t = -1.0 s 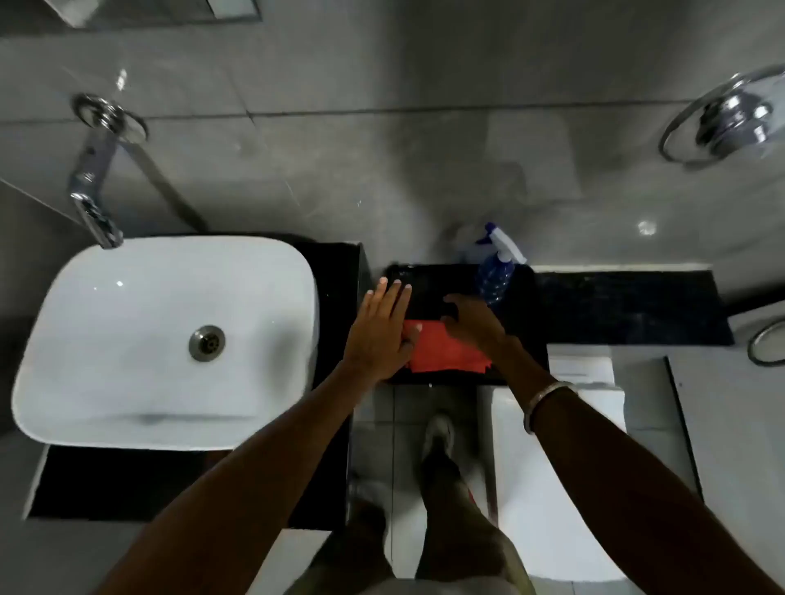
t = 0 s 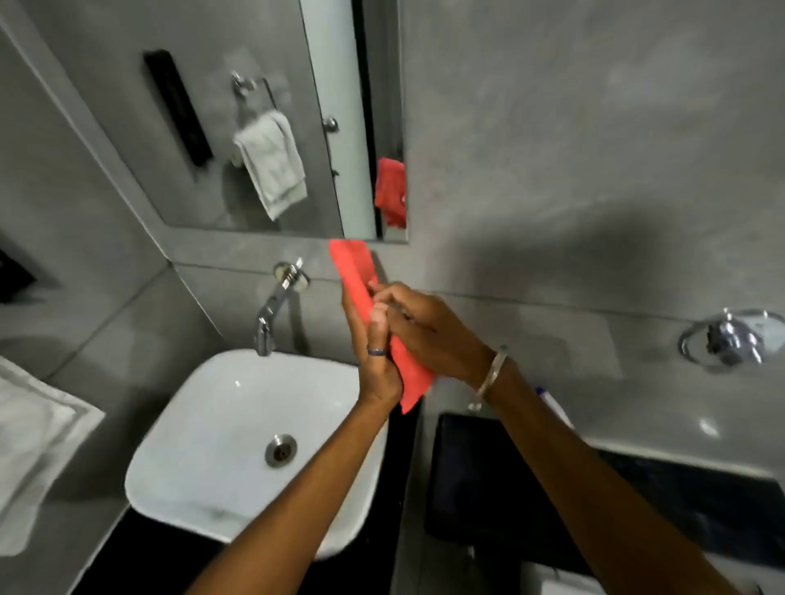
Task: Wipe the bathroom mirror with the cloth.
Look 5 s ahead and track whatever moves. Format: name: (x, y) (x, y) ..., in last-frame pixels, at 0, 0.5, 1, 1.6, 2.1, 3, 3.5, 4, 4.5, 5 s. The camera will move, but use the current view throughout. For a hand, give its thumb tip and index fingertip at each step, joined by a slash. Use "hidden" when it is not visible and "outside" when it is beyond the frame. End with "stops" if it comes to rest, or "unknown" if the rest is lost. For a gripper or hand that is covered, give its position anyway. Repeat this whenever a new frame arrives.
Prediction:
red cloth: (380, 325) outside outside outside outside (373, 183) (367, 127) outside outside outside
left hand: (380, 308)/(371, 285) outside outside outside outside (412, 186)/(382, 139) (404, 111)/(375, 53) outside outside outside
right hand: (382, 316)/(378, 317) outside outside outside outside (428, 34)/outside (447, 20)/outside outside outside outside

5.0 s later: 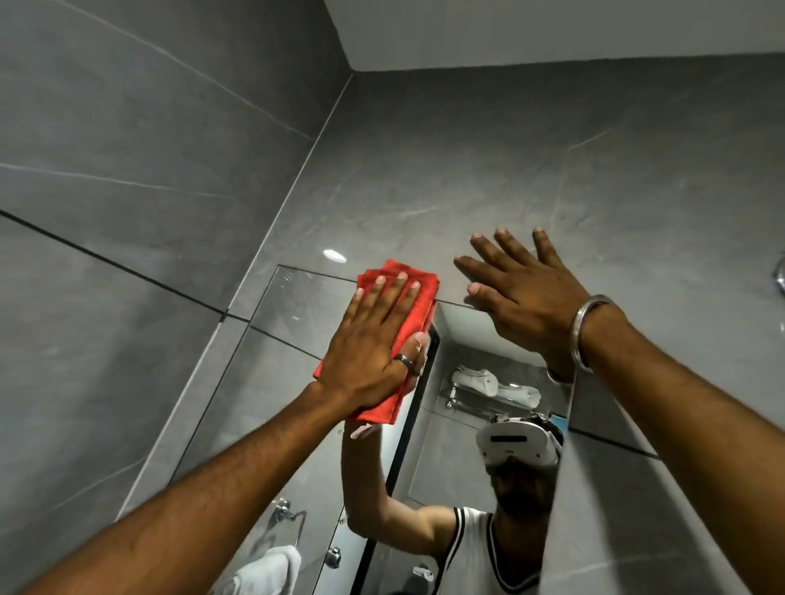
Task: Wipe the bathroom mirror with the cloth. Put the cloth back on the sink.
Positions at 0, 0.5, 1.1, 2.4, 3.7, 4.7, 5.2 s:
red cloth: (380, 342) (317, 324) (278, 312) outside (437, 367) outside hidden
left hand: (417, 335)/(408, 283) (344, 320)/(343, 273) (298, 301)/(296, 260) outside (473, 341)/(444, 293) outside unknown
right hand: (475, 280)/(461, 247) (395, 267)/(394, 230) (361, 259)/(363, 224) outside (588, 440)/(597, 377) outside unknown

